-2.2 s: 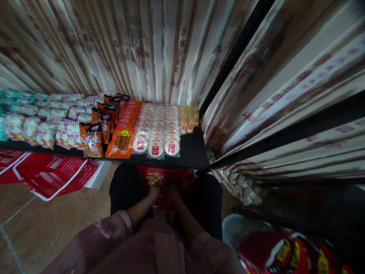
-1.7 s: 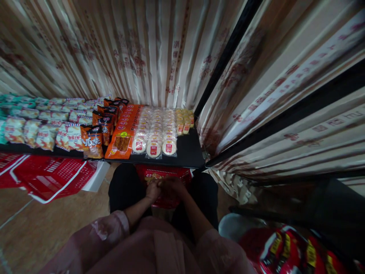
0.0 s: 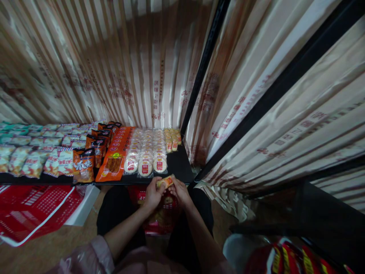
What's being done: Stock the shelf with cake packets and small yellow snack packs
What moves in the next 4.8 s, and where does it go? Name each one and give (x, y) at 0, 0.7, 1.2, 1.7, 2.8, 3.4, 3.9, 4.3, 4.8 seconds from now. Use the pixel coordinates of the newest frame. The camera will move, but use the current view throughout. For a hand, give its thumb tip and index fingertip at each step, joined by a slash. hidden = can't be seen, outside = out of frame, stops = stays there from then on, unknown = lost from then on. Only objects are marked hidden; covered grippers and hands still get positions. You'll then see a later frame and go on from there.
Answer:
small yellow snack pack: (166, 183) (176, 164) (183, 153) (184, 144) (181, 142) stops
left hand: (164, 183)/(163, 179) (174, 163)/(175, 158) (181, 152)/(183, 147) (177, 149)/(181, 144) (177, 150)/(179, 145) (175, 152)/(179, 146) (177, 152)/(179, 146) (176, 152)/(179, 145) (174, 154)/(179, 146)
right hand: (169, 175)/(169, 182) (177, 170)/(178, 164) (183, 159)/(185, 154) (182, 148)/(187, 146) (181, 147)/(180, 144) stops

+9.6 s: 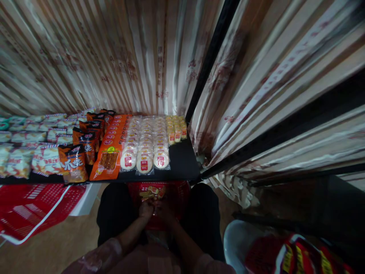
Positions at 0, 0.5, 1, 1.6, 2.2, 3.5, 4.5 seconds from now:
small yellow snack pack: hidden hidden (159, 200) (166, 188) (178, 172) (186, 148) (188, 135)

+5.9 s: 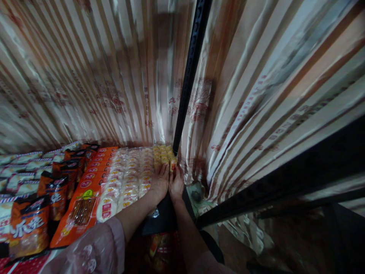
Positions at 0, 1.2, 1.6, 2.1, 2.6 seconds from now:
left hand: (166, 178)/(170, 172) (171, 177)/(173, 171) (172, 178)/(174, 173) (173, 192)/(175, 185) (175, 222)/(177, 211)
right hand: (173, 174)/(175, 165) (175, 175)/(174, 166) (176, 177)/(175, 168) (178, 190)/(174, 181) (177, 215)/(173, 204)

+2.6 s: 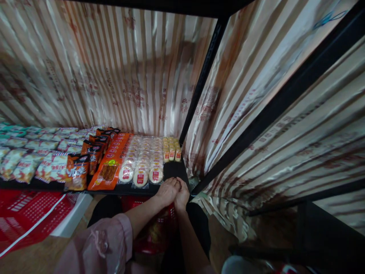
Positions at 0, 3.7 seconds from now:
left hand: (177, 188)/(179, 183) (155, 210)/(156, 208)
right hand: (178, 185)/(176, 178) (157, 219)/(160, 209)

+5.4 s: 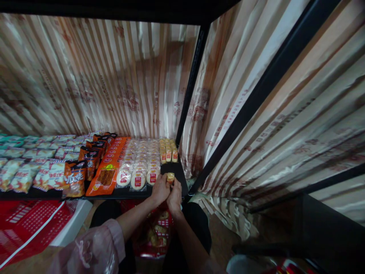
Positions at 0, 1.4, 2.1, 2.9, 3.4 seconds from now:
small yellow snack pack: (170, 178) (170, 165) (170, 159) stops
left hand: (166, 183)/(168, 176) (169, 170)/(171, 164) (170, 166)/(171, 161) stops

